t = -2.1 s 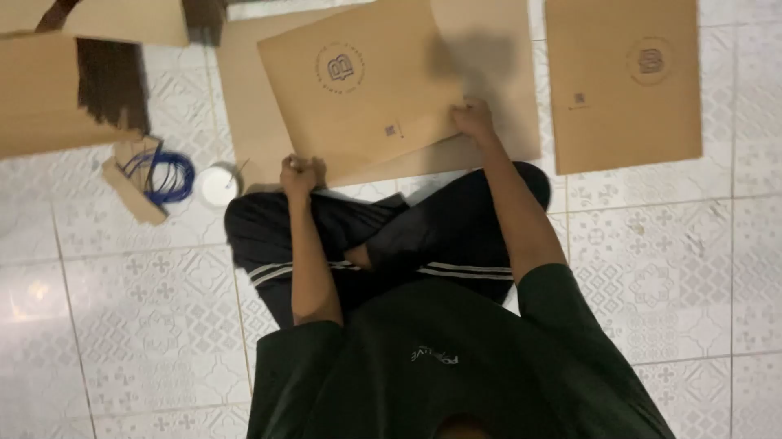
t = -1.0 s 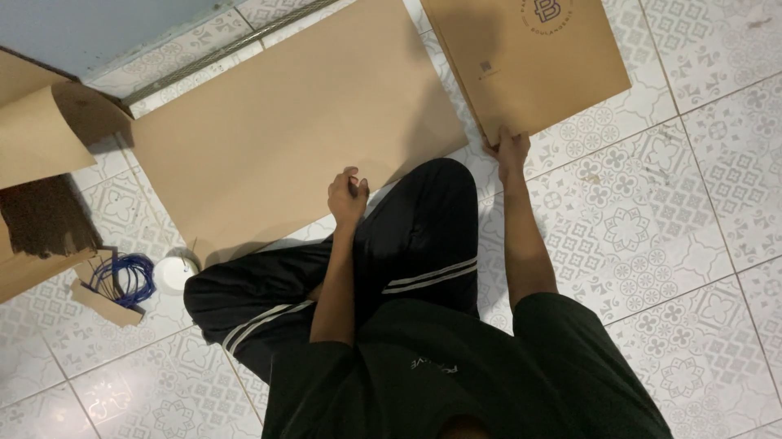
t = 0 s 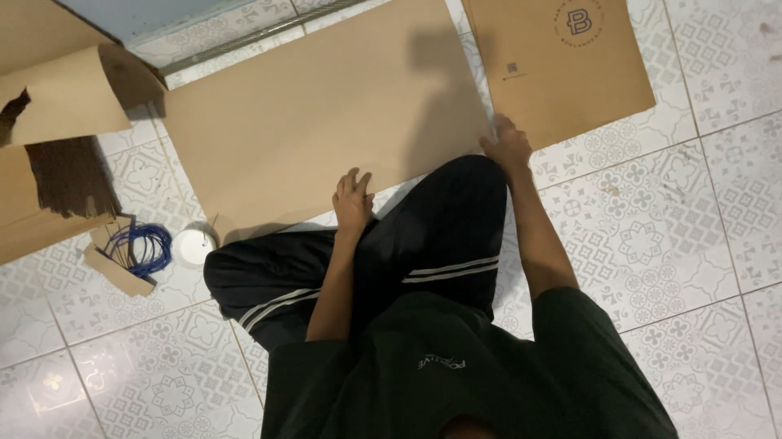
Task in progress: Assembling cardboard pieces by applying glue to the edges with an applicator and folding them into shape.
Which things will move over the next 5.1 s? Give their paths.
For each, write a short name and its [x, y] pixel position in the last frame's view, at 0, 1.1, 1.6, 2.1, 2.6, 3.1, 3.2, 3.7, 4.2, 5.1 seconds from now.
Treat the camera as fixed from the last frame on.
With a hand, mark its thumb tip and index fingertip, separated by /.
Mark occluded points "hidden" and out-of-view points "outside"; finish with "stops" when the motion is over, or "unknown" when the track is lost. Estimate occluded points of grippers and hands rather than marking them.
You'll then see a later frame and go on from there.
large brown paper sheet with logo: [328, 116] [328, 116] [312, 116] [287, 126] [252, 136] [251, 140] [253, 137] [266, 128] [264, 129] [252, 130]
left hand: [373, 196]/[371, 174] [368, 191]/[367, 172] [370, 190]/[367, 173] [273, 159]/[294, 157] [227, 198]/[212, 185] [229, 193]/[215, 177] [233, 188]/[219, 168] [259, 176]/[246, 154] [264, 177]/[251, 156] [277, 162]/[268, 143]
right hand: [481, 137]/[496, 118] [486, 128]/[495, 123] [486, 124]/[491, 123] [306, 181]/[314, 180] [223, 196]/[218, 177] [265, 144]/[257, 110] [273, 139]/[265, 105] [306, 125]/[305, 90] [309, 128]/[305, 91] [318, 119]/[317, 87]

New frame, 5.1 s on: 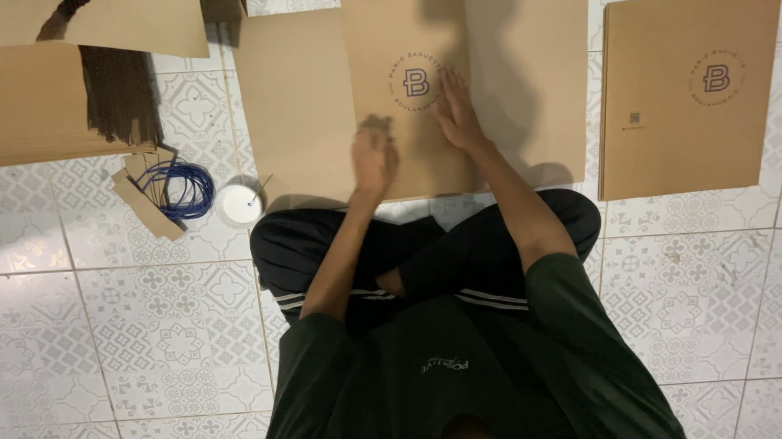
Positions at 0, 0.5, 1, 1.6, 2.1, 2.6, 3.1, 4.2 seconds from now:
left hand: [387, 141]/[389, 119] [469, 150]/[467, 128] [474, 152]/[474, 121] [477, 147]/[476, 116] [469, 149]/[470, 122] [477, 191]/[472, 140] [478, 191]/[467, 138] [478, 180]/[476, 167]
right hand: [432, 104]/[442, 69] [451, 117]/[459, 90] [452, 48]/[466, 10] [469, 32]/outside [484, 180]/[485, 114] [478, 115]/[480, 86] [487, 138]/[474, 125] [460, 19]/outside

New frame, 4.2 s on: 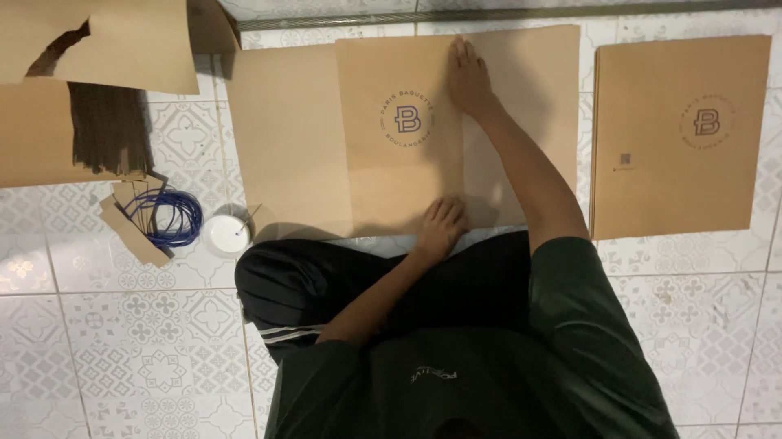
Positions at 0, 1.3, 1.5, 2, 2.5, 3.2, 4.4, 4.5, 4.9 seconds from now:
large brown paper sheet with logo: [373, 137] [383, 128] [388, 131] [422, 130] [403, 149] [403, 149] [410, 172] [410, 167] [426, 165]
left hand: [466, 226]/[465, 214] [360, 176]/[333, 157] [327, 180]/[302, 165] [334, 179]/[303, 166] [370, 216]/[351, 193] [366, 185]/[326, 165] [368, 200]/[375, 172] [359, 205]/[371, 177] [344, 198]/[345, 171]
right hand: [451, 69]/[452, 41] [456, 152]/[485, 133] [471, 147]/[474, 133] [509, 143]/[516, 130] [473, 154]/[486, 136] [384, 166]/[395, 138] [418, 244]/[400, 226] [426, 242]/[403, 232] [463, 242]/[434, 226]

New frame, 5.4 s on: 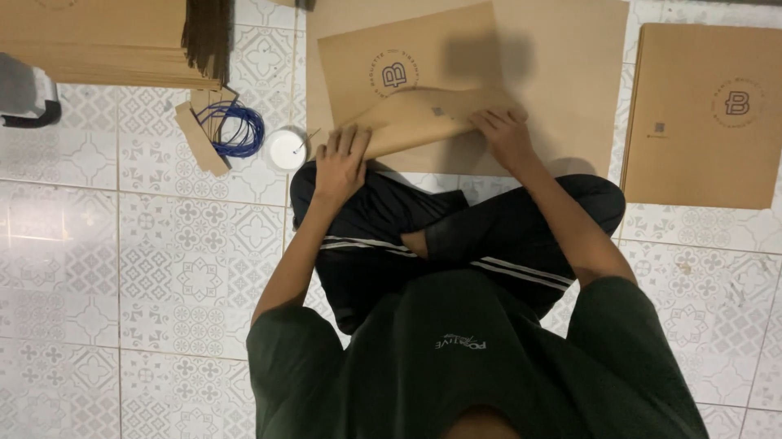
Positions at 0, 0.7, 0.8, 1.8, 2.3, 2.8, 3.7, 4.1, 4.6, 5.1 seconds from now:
large brown paper sheet with logo: [422, 85] [447, 75] [446, 73] [452, 81] [449, 83] [457, 79] [466, 73] stops
left hand: [363, 157]/[369, 128] [408, 145]/[412, 115] [404, 145]/[408, 115] [423, 155]/[425, 135] [424, 156]/[424, 137] [437, 147]/[442, 123] [408, 114]/[426, 114] [400, 127]/[408, 111] [385, 141]/[396, 110] [382, 136]/[396, 112]
right hand: [483, 124]/[471, 117] [447, 140]/[442, 114] [432, 140]/[427, 118] [438, 170]/[423, 152] [554, 160]/[538, 147] [521, 146]/[511, 139] [401, 154]/[387, 140] [412, 154]/[398, 141] [389, 139]/[397, 134] [427, 139]/[433, 136]

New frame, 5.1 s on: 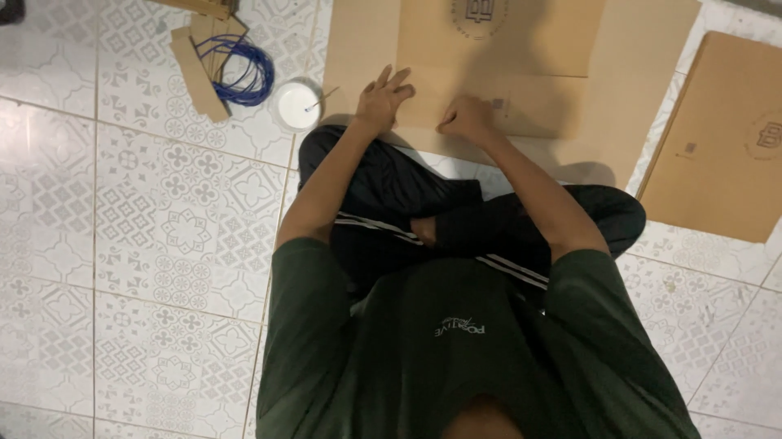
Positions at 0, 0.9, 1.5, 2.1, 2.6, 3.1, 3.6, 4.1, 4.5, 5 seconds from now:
large brown paper sheet with logo: [495, 61] [480, 63] [493, 46] [503, 82] [502, 89] stops
thin glue applicator stick: [321, 100] [321, 100] [321, 100] [321, 100] [321, 100] [321, 100] [317, 123] [299, 110] [296, 104] [290, 97]
left hand: [390, 116]/[410, 92] [386, 128]/[405, 101] [449, 121]/[463, 57] [456, 165]/[462, 149] [426, 179]/[414, 160] [347, 151]/[338, 139] [298, 148]/[286, 139] stops
right hand: [441, 131]/[447, 127] [634, 139]/[633, 134] [506, 100]/[515, 68] [511, 165]/[496, 151] [550, 187]/[557, 169] [430, 152]/[436, 127] [334, 118]/[333, 114] [312, 100]/[316, 100] [306, 97]/[310, 95] [305, 91]/[306, 85]

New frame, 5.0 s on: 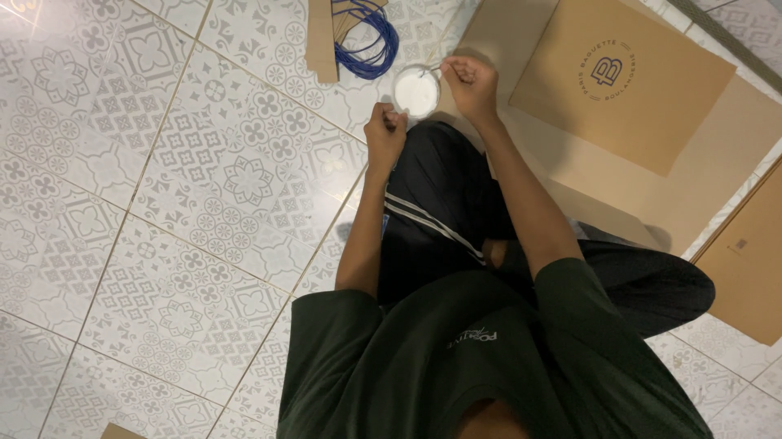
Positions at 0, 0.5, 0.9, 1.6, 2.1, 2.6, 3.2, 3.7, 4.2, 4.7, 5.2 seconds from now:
thin glue applicator stick: [434, 68] [510, 81] [574, 112] [551, 98] [546, 101] [549, 102] [565, 111] [578, 120] [590, 128] [604, 136] [628, 147]
left hand: [404, 115]/[395, 108] [455, 104]/[449, 83] [507, 147]/[519, 120] stops
right hand: [442, 67]/[444, 62] [536, 79]/[533, 77] [595, 112]/[594, 112] [567, 101]/[568, 98] [562, 102]/[563, 100] [569, 104]/[568, 103] [579, 112]/[579, 112] [592, 123]/[592, 123] [609, 131]/[606, 131] [623, 140]/[621, 140] [647, 150]/[642, 153]

